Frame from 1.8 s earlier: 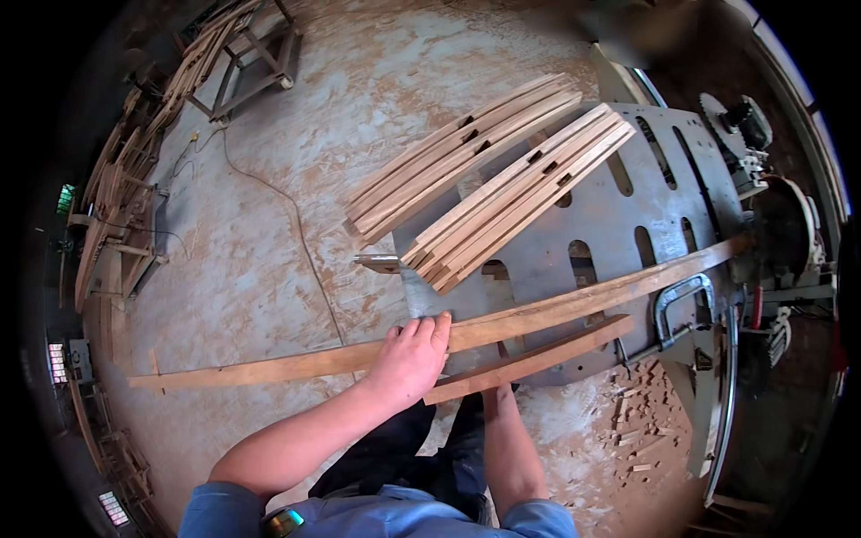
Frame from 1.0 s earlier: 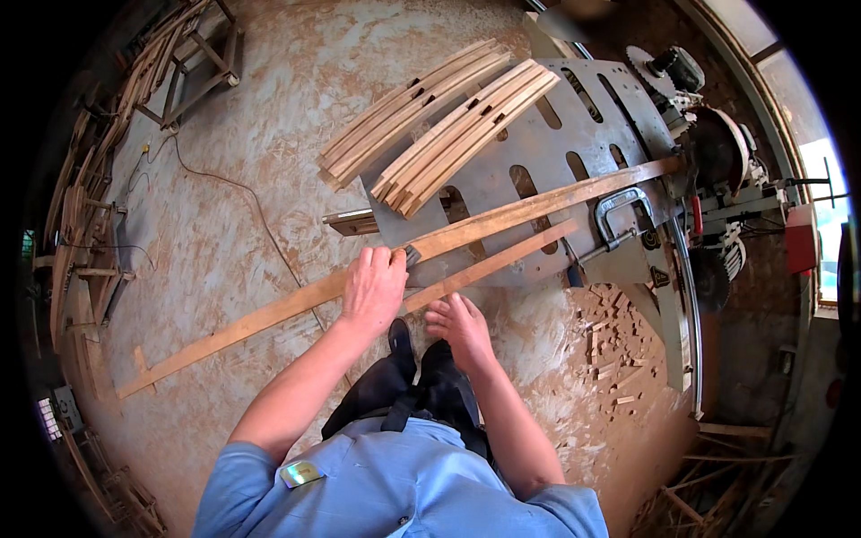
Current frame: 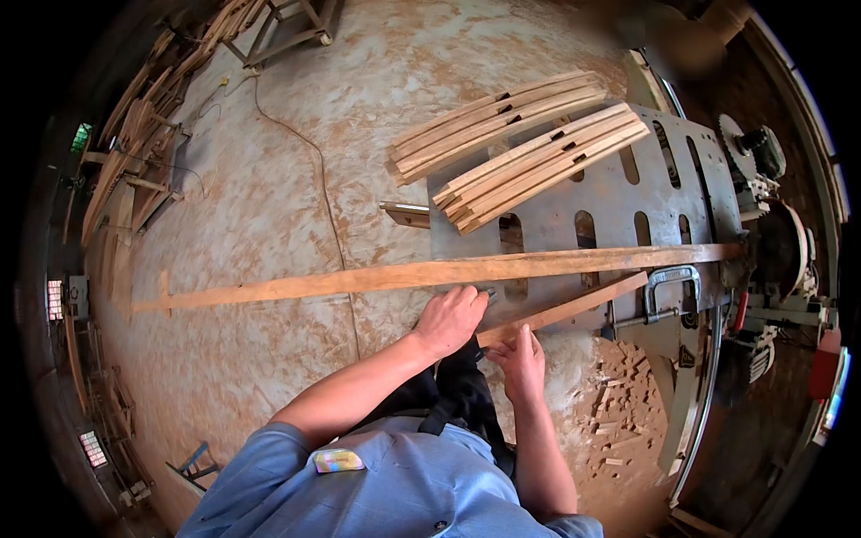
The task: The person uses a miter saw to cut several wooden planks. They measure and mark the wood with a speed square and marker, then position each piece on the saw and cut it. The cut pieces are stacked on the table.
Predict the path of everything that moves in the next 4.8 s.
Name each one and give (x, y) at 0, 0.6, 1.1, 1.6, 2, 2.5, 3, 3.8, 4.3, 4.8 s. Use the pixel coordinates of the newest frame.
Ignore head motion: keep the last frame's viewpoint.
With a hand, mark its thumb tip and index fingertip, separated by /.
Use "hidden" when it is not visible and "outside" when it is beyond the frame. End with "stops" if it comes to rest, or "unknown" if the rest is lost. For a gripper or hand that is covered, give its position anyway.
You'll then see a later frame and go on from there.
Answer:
bundle of darker curved slotted wooden rails: (498, 117) (498, 117) (510, 108) (499, 111) (457, 113) (545, 210) (583, 264) (586, 261) (590, 261) (591, 240)
short curved reddish wooden piece: (565, 309) (582, 304) stops
left hand: (478, 310)/(480, 297) (467, 275)/(464, 248) (444, 168)/(437, 117) (433, 170)/(436, 123) (387, 203)/(388, 150) (427, 314)/(432, 238) (471, 315)/(474, 268) (469, 323)/(482, 266) (480, 324)/(494, 267) (540, 295)/(539, 267)
right hand: (525, 325)/(510, 329) (573, 358)/(563, 355) (539, 363)/(532, 355) (539, 328)/(534, 321) (507, 251)/(502, 246) (556, 232)/(525, 206) (586, 290)/(554, 251) (581, 295)/(562, 259) (603, 296)/(573, 256) (632, 246)/(595, 221)

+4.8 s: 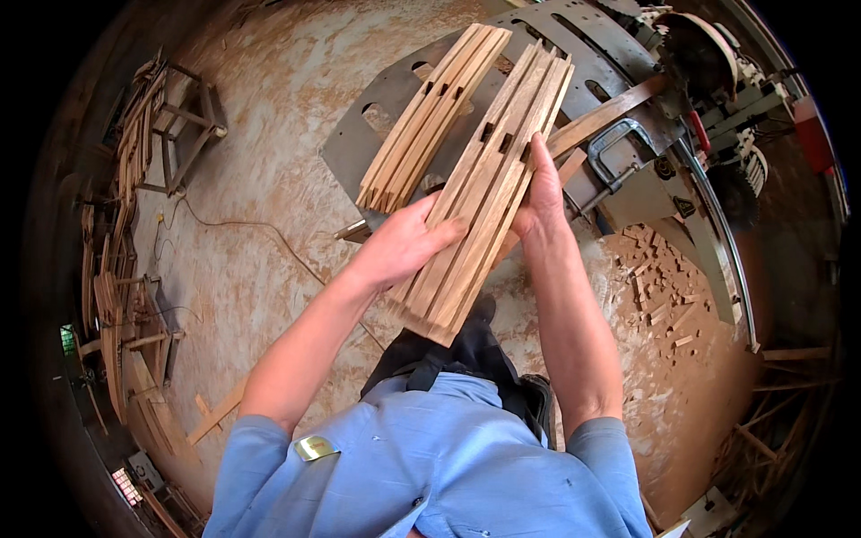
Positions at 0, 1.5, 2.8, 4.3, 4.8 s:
bundle of darker curved slotted wooden rails: (498, 151) (505, 187) (498, 194) (514, 266) (525, 277)
left hand: (469, 224)/(465, 202) (448, 291)/(434, 235) (465, 308)/(426, 233) (456, 343)/(444, 270) (445, 274)/(415, 218)
right hand: (540, 132)/(499, 134) (535, 202)/(498, 185) (515, 220)/(490, 204) (550, 271)/(518, 254) (583, 278)/(553, 254)

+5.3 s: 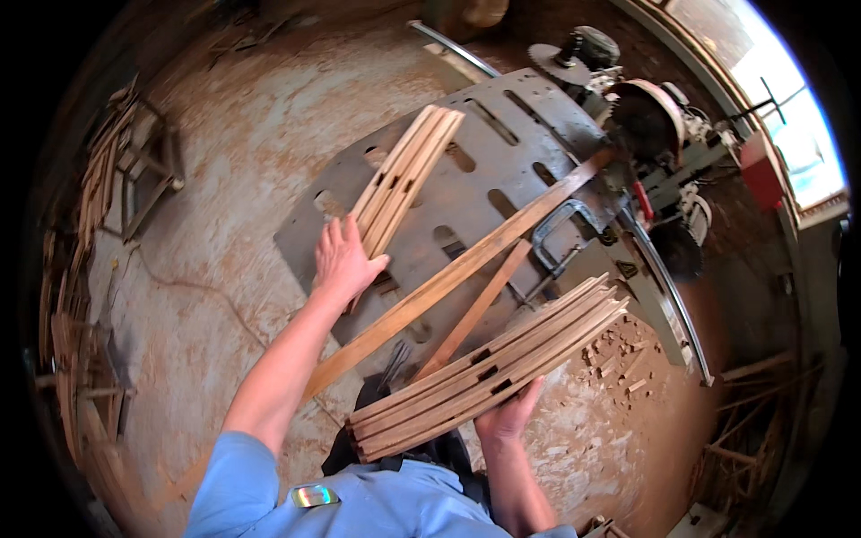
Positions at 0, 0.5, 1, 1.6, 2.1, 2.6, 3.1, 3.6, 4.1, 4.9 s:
bundle of darker curved slotted wooden rails: (491, 373) (501, 376) (502, 372) (495, 357) (498, 327) (511, 326) (505, 325) (456, 318) (487, 345) (456, 253)
bundle of pale curved slotted wooden rails: (393, 186) (390, 186) (390, 189) (360, 228) (282, 342) (238, 343) (211, 265) (274, 263) (388, 296) (413, 294)
left hand: (378, 259)/(345, 214) (371, 275)/(339, 231) (380, 259)/(348, 214) (334, 300)/(321, 257) (301, 456)/(288, 415) (263, 430)/(256, 397) (216, 325)/(213, 299) (249, 356)/(232, 309) (342, 358)/(339, 311) (397, 352)/(384, 270)
right hand: (544, 377)/(514, 352) (552, 384)/(526, 359) (553, 380)/(529, 354) (553, 357)/(514, 330) (553, 316)/(516, 296) (570, 322)/(534, 299) (567, 328)/(531, 299) (514, 318)/(481, 297) (543, 352)/(510, 324) (467, 271)/(432, 264)

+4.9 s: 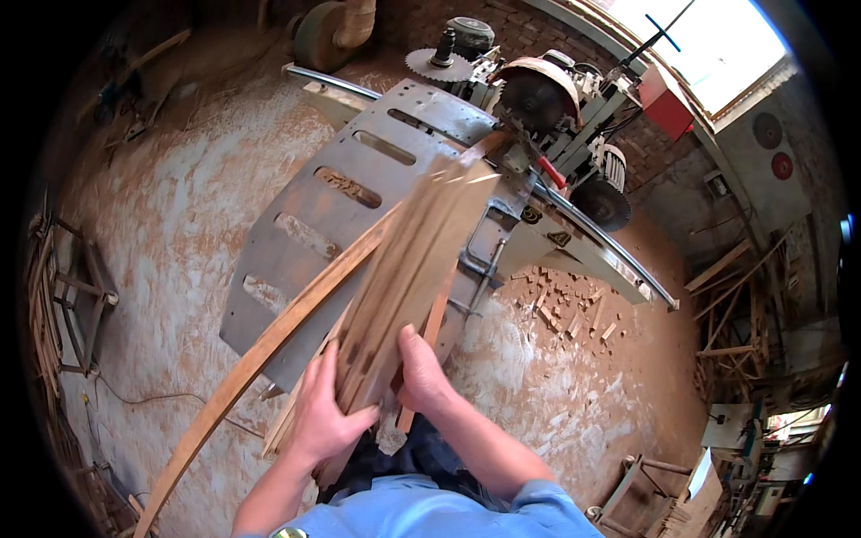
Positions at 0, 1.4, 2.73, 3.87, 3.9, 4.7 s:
long wooden strip with end stop: (276, 336) (276, 336) (211, 363) (185, 237) (185, 237) (222, 214)
bundle of darker curved slotted wooden rails: (390, 303) (385, 302) (456, 392) (293, 303) (271, 293) (295, 279)
red-handled clamp lever: (550, 171) (565, 153) (556, 146) stops
left hand: (373, 413)/(331, 344) (355, 391)/(322, 340) (182, 384)/(195, 379) (216, 345)/(233, 310) (219, 355)/(239, 313) (229, 246)/(234, 208)
right hand: (407, 318)/(372, 319) (579, 134)/(567, 152) (520, 399)/(472, 352) (342, 298)/(302, 273) (339, 293)/(295, 268) (281, 288)/(317, 279)

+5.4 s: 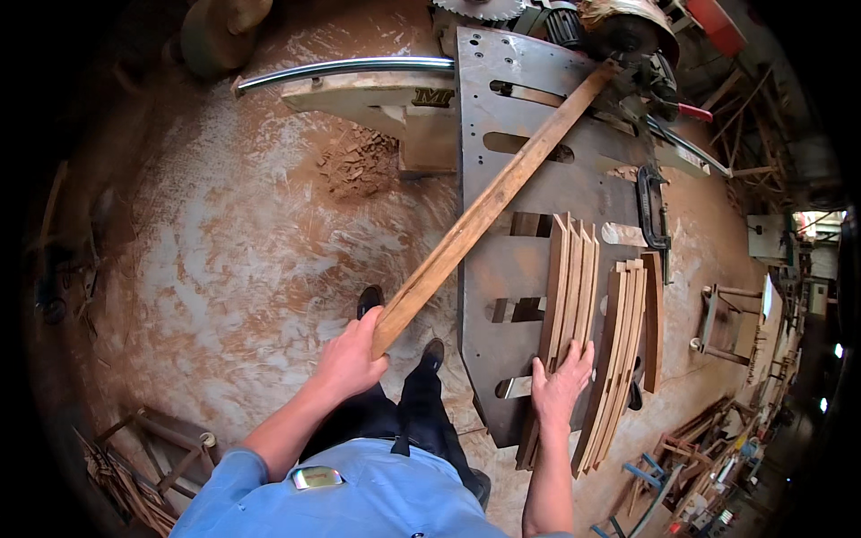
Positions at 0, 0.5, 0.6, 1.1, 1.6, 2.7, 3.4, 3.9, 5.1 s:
long wooden strip with end stop: (410, 299) (420, 268) (421, 267) (433, 247) (450, 206) (464, 188) (437, 158) (426, 143) (403, 244)
black metal C-clamp: (635, 394) (635, 394) (635, 394) (635, 394) (635, 394) (635, 394) (635, 394) (633, 395) (429, 360)
left hand: (383, 358)/(378, 309) (360, 354)/(358, 301) (357, 353)/(354, 300) (361, 342)/(356, 279) (465, 218)/(473, 214) (452, 208)/(456, 209) (417, 170)/(411, 151) (404, 156)/(394, 139) (391, 399)/(406, 368)
right hand: (537, 364)/(576, 341) (476, 305)/(509, 273) (473, 303)/(508, 272) (466, 309)/(505, 277) unknown

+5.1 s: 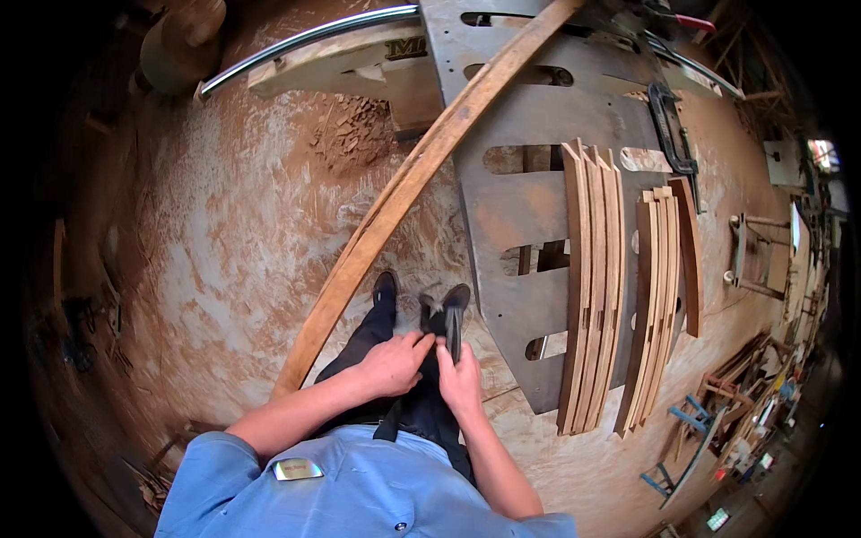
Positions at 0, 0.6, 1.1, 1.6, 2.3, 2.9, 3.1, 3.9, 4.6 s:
black metal C-clamp: (451, 327) (443, 249) (459, 215) (471, 160) (468, 139) (464, 133) (512, 168) (494, 167) (500, 168)
left hand: (416, 375)/(428, 338) (440, 273)/(439, 248) (450, 237)/(456, 225) (473, 220)/(456, 189) (383, 191)/(388, 170) (450, 143)/(446, 148) (491, 159)/(487, 166) (455, 180)/(456, 175) (469, 162)/(476, 174)
right hand: (439, 348)/(445, 344) (419, 273)/(430, 263) (428, 242)/(445, 231) (446, 185)/(476, 182) (446, 155)/(480, 147) (475, 156)/(501, 127) (477, 158)/(500, 132) (468, 166)/(495, 131) (468, 163)/(498, 127)

